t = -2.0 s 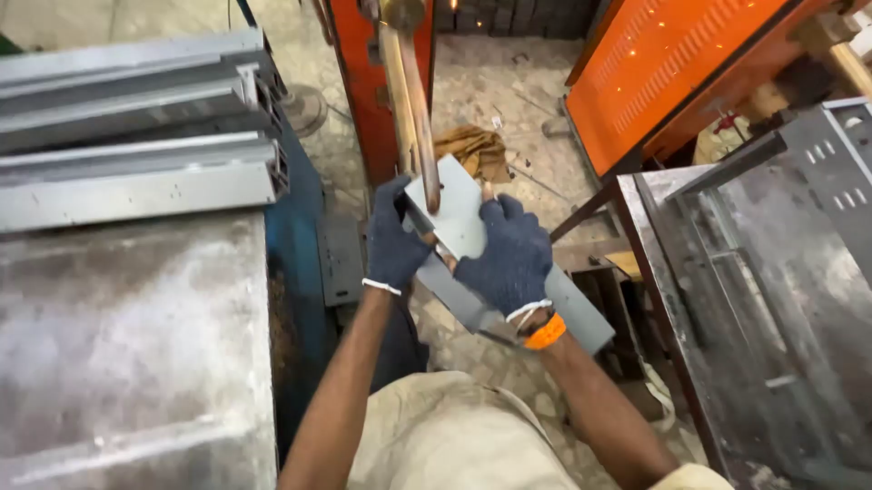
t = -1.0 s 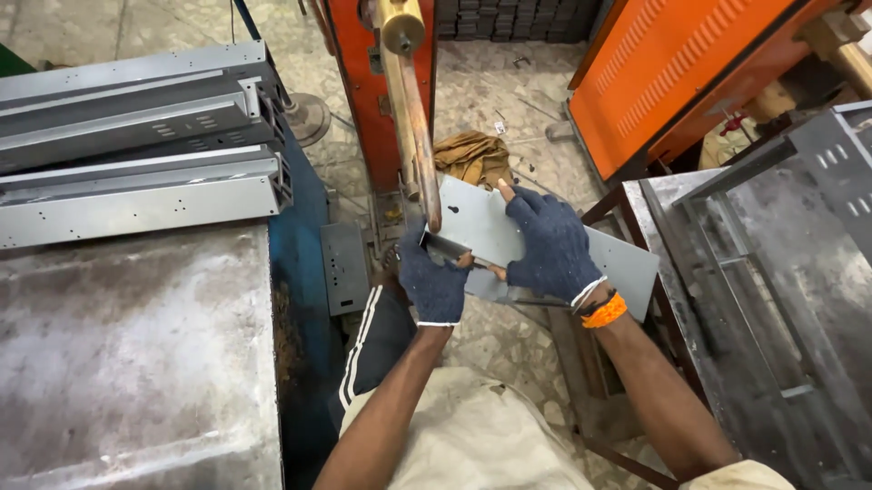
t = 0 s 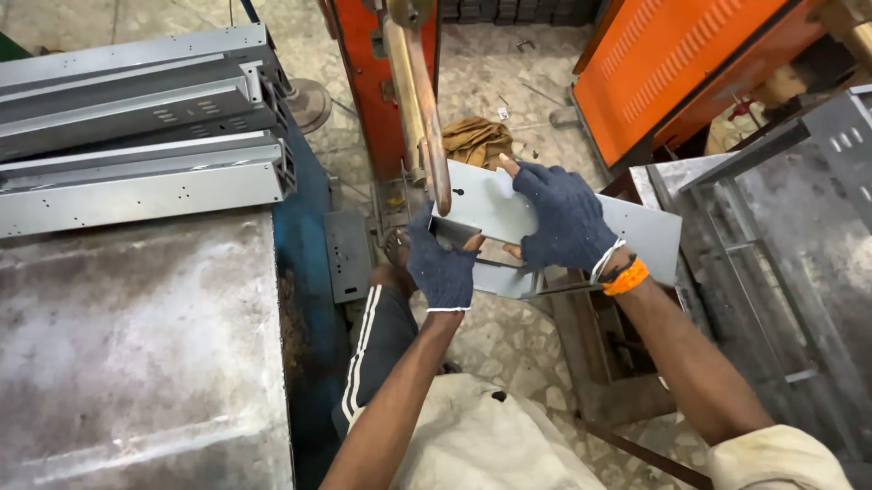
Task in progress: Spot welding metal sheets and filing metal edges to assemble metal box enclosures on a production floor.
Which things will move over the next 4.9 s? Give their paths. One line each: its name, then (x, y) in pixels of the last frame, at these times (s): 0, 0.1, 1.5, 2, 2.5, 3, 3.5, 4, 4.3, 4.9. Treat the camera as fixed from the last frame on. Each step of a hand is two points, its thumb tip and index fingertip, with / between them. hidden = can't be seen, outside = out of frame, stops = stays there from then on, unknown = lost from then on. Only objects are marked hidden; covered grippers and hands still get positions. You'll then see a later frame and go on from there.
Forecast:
grey sheet-metal enclosure frame: (542, 237) (544, 234) (529, 265) (532, 260) (531, 267) (532, 268) (531, 274) (518, 286) (507, 297) (507, 309)
small flat metal strip: (455, 230) (457, 229) (452, 243) (453, 238) (453, 238) (451, 237) (451, 238) (446, 232) (444, 232) (443, 247)
left hand: (484, 234)/(431, 205) (485, 235)/(431, 207) (477, 253)/(435, 212) (478, 250)/(437, 208) (474, 247)/(438, 208) (474, 251)/(437, 208) (475, 252)/(440, 208) (469, 250)/(439, 204) (467, 251)/(439, 204) (463, 268)/(441, 216)
right hand: (513, 250)/(504, 157) (514, 248)/(504, 156) (490, 273)/(504, 205) (494, 271)/(504, 201) (492, 271)/(507, 207) (490, 272)/(517, 197) (490, 275)/(521, 200) (483, 279)/(523, 208) (476, 286)/(527, 219) (473, 295)/(532, 227)

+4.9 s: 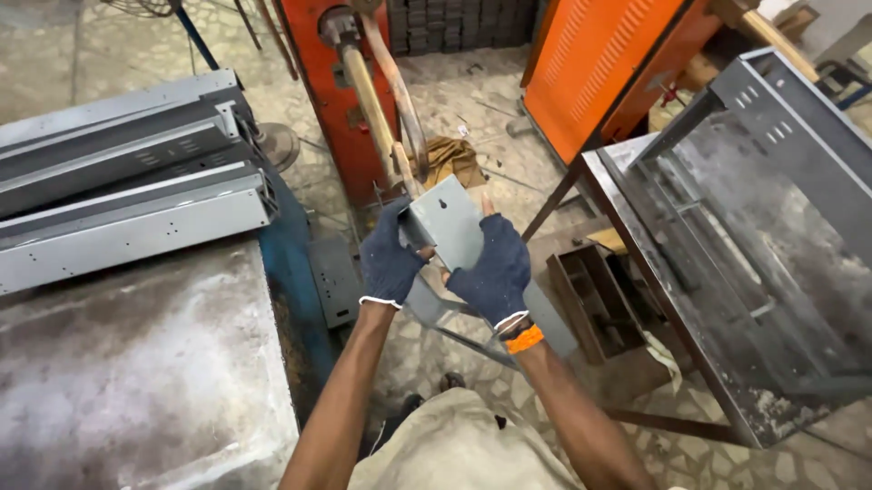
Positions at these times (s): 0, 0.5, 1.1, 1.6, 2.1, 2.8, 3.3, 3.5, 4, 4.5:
grey sheet-metal enclosure frame: (480, 276) (513, 313) (502, 308) (487, 292) (399, 302) (406, 314) (406, 317) (397, 307) (413, 314) (413, 333)
small flat metal strip: (414, 231) (403, 229) (391, 227) (388, 213) (425, 230) (427, 273) (389, 242) (454, 237) (420, 269) (288, 274)
left hand: (436, 249)/(408, 204) (418, 275)/(428, 250) (388, 245)/(394, 258) (386, 233)/(390, 249) (422, 257)/(418, 255) (431, 290)/(431, 266) (382, 263)/(389, 261) (439, 270)/(440, 255) (412, 299)/(391, 271) (266, 293)/(281, 311)
right hand: (448, 270)/(488, 198) (478, 313)/(517, 223) (551, 353)/(630, 240) (612, 304)/(629, 199) (550, 292)/(565, 250) (462, 325)/(462, 306) (469, 317)/(479, 291) (455, 316)/(456, 290) (457, 317)/(471, 298) (476, 327)/(484, 308)

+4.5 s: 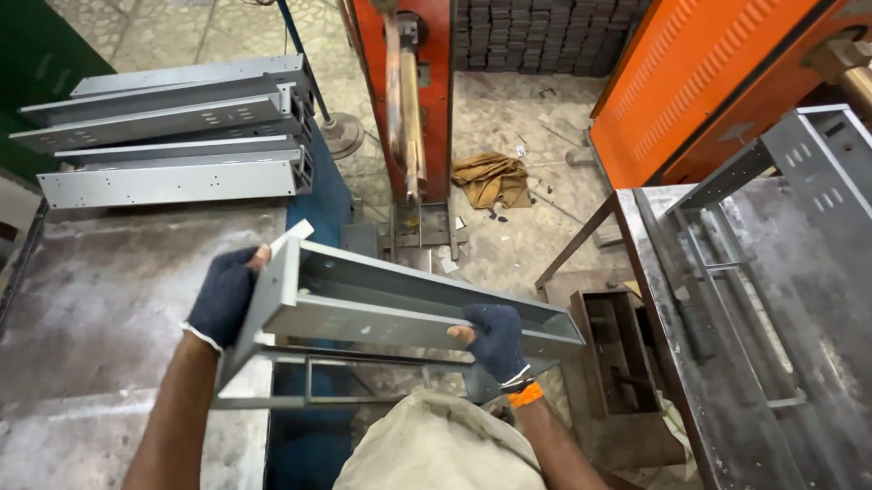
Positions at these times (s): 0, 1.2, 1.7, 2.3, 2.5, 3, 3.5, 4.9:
grey sheet-metal enclosure frame: (388, 320) (378, 342) (364, 298) (376, 264) (375, 259) (377, 239) (377, 231) (373, 248)
small flat metal strip: (290, 238) (350, 252) (354, 205) (349, 182) (347, 179) (371, 205) (427, 226) (437, 168)
left hand: (266, 249)/(277, 269) (338, 266)/(350, 291) (341, 221)/(351, 247) (337, 194)/(354, 210) (337, 192)/(354, 208) (346, 202)/(356, 198) (357, 200)/(355, 180) (371, 185)/(370, 180)
right hand: (448, 330)/(465, 316) (449, 289)/(447, 254) (410, 269)/(445, 193) (410, 229)/(429, 163) (412, 229)/(433, 169) (417, 234)/(429, 220) (459, 224)/(451, 230) (436, 167)/(430, 159)

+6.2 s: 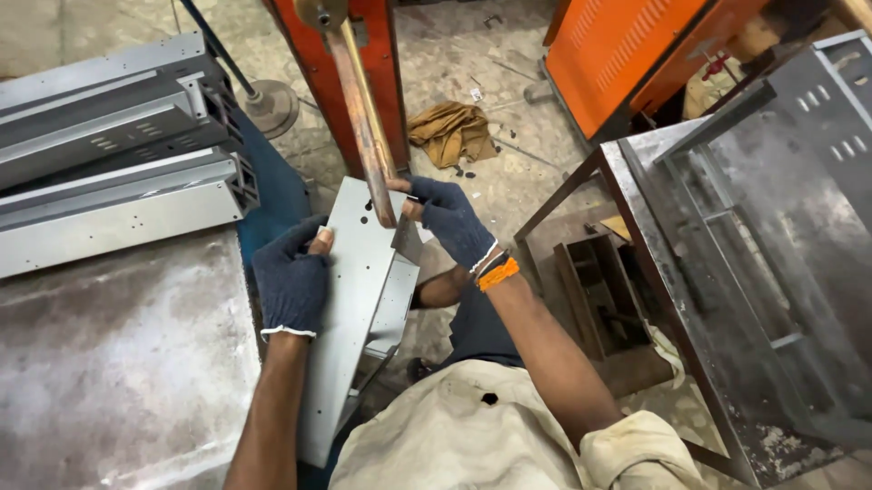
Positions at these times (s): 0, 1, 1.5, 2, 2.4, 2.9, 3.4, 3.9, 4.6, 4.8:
left hand: (327, 233)/(323, 221) (330, 245)/(327, 232) (331, 243)/(329, 234) (333, 245)/(331, 233) (334, 243)/(331, 230) (331, 243)/(331, 232) (333, 243)/(333, 234) (333, 245)/(330, 234) (336, 246)/(334, 236) (341, 231)/(341, 223)
right hand: (404, 206)/(390, 186) (405, 209)/(390, 197) (406, 207)/(393, 197) (408, 208)/(394, 199) (409, 203)/(394, 198) (379, 248)/(398, 199) (383, 243)/(401, 198) (381, 255)/(402, 202) (394, 255)/(403, 209) (397, 234)/(417, 189)

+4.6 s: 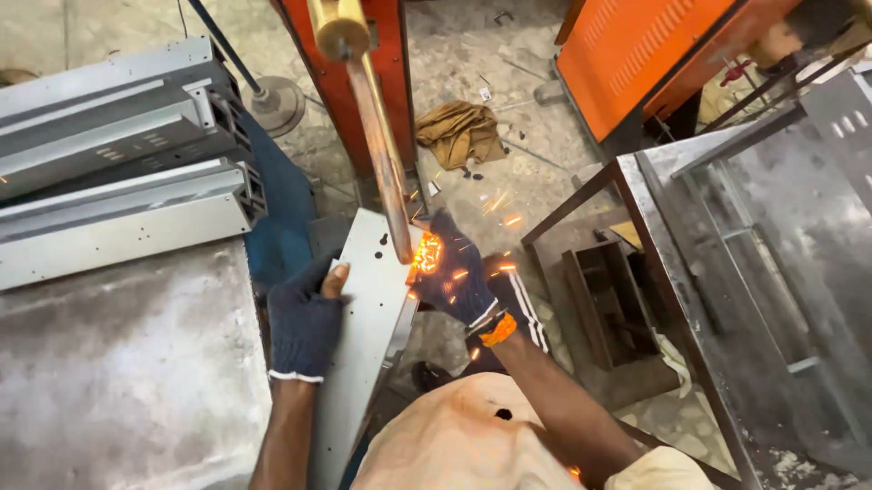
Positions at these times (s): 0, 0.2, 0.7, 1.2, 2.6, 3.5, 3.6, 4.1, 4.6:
grey sheet-metal enclosure frame: (357, 343) (365, 333) (370, 333) (320, 326) (330, 324) (317, 320) (317, 327) (331, 340) (351, 368)
small flat metal strip: hidden hidden hidden (405, 269) (414, 267) (407, 276) (409, 272) (418, 256) (431, 256)
left hand: (343, 268)/(342, 255) (349, 252)/(349, 242) (352, 250)/(349, 244) (333, 241)/(321, 229) (333, 256)/(327, 252) (332, 246)/(327, 246) (335, 255)/(335, 255) (334, 257)/(327, 262) (346, 284)/(343, 294)
right hand: (402, 276)/(412, 227) (406, 255)/(428, 208) (429, 264)/(427, 209) (430, 289)/(417, 235) (429, 281)/(417, 238) (429, 277)/(418, 253) (425, 282)/(416, 254) (426, 261)/(430, 250) (448, 268)/(446, 258)

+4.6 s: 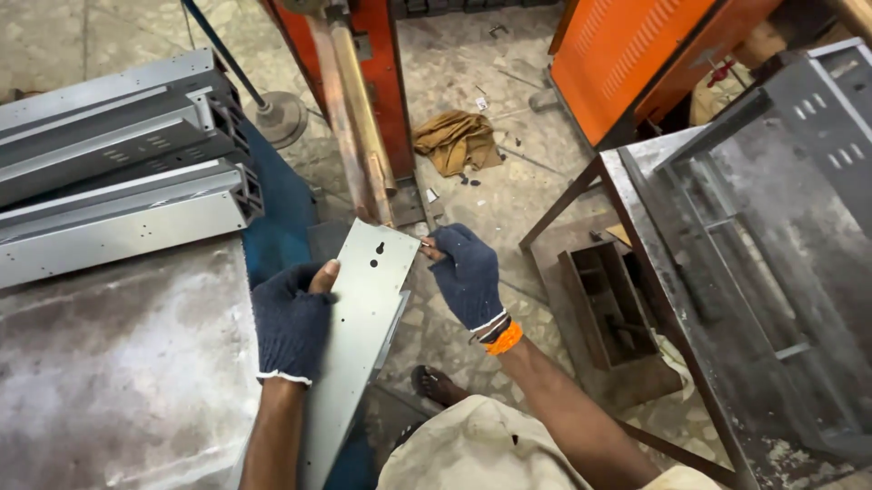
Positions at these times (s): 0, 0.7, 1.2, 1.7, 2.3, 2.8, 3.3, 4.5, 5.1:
grey sheet-metal enclosure frame: (341, 347) (379, 421) (403, 460) (454, 417) (501, 376) (493, 371) (498, 357) (840, 272) (842, 252)
small flat metal strip: (416, 238) (445, 298) (525, 322) (510, 328) (534, 282) (535, 279) (596, 310) (602, 192) hidden
left hand: (334, 266)/(333, 278) (359, 339)/(353, 339) (418, 361)/(383, 322) (513, 346)/(503, 334) (547, 296)/(531, 302) (546, 293)/(526, 299) (602, 333)/(588, 336) (610, 202)/(611, 201) (729, 165)/(712, 193)
right hand: (432, 250)/(430, 240) (471, 322)/(470, 312) (552, 332)/(559, 328) (629, 411)/(636, 389) (603, 432)/(635, 402) (596, 387)/(631, 350) (598, 421)/(598, 405) (806, 206)/(845, 206) (794, 187)/(817, 177)

